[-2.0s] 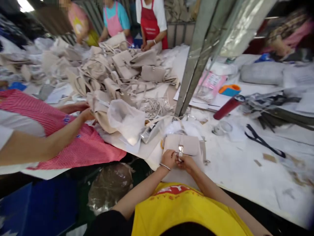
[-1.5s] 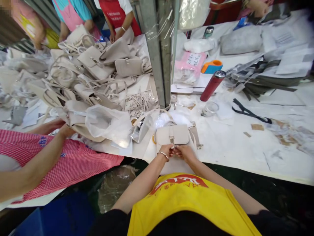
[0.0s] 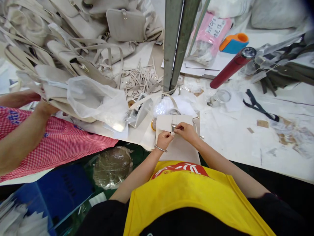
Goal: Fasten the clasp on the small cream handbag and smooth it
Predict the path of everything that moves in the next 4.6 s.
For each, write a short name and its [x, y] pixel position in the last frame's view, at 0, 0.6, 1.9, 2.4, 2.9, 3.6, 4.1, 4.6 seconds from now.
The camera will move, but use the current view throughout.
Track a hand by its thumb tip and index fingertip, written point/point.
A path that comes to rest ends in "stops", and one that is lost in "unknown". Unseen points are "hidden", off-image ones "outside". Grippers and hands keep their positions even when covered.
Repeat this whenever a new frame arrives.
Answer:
left hand: [174, 136]/[170, 139] [173, 138]/[170, 140] [176, 140]/[178, 141] [177, 140]/[178, 141] [178, 140]/[179, 140] [177, 139]/[177, 143] [175, 141]/[174, 144] [175, 141]/[173, 145]

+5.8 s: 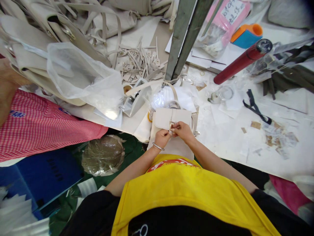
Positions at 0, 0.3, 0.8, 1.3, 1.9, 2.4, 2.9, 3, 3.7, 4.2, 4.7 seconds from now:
small cream handbag: [172, 130] [172, 129] [173, 130] [172, 130] [173, 130] [175, 129] [182, 127] [181, 127] [175, 125] stops
left hand: [171, 134]/[169, 138] [171, 134]/[168, 138] [173, 133]/[170, 137] [172, 134]/[169, 138] [172, 133]/[170, 137] [173, 130]/[171, 134] [181, 85]/[181, 90] [180, 88]/[181, 90] [171, 124]/[172, 124] stops
right hand: [172, 130]/[175, 128] [171, 130]/[175, 127] [175, 130]/[174, 128] [174, 128]/[174, 129] [181, 117]/[181, 119] [211, 150]/[209, 148] [200, 162]/[200, 165] [201, 157]/[200, 158] [183, 126]/[179, 124] [184, 128]/[180, 127] [183, 129]/[179, 128]

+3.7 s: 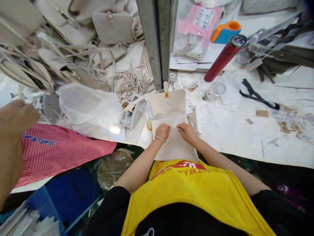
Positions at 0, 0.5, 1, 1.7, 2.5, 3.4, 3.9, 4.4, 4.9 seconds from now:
left hand: [170, 129]/[170, 128] [169, 129]/[169, 129] [170, 130]/[170, 130] [169, 129]/[171, 129] [164, 136]/[166, 129] stops
right hand: [180, 129]/[176, 128] [181, 131]/[178, 130] [180, 132]/[177, 131] [180, 134]/[177, 133] [173, 133]/[169, 129] stops

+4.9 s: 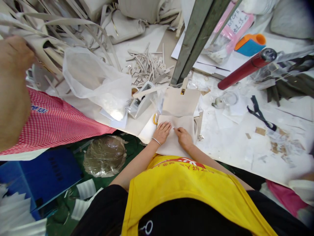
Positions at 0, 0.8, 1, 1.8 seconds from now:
right hand: [179, 134]/[174, 129] [176, 128]/[175, 127] [175, 128]/[174, 128] [173, 128]/[172, 127]

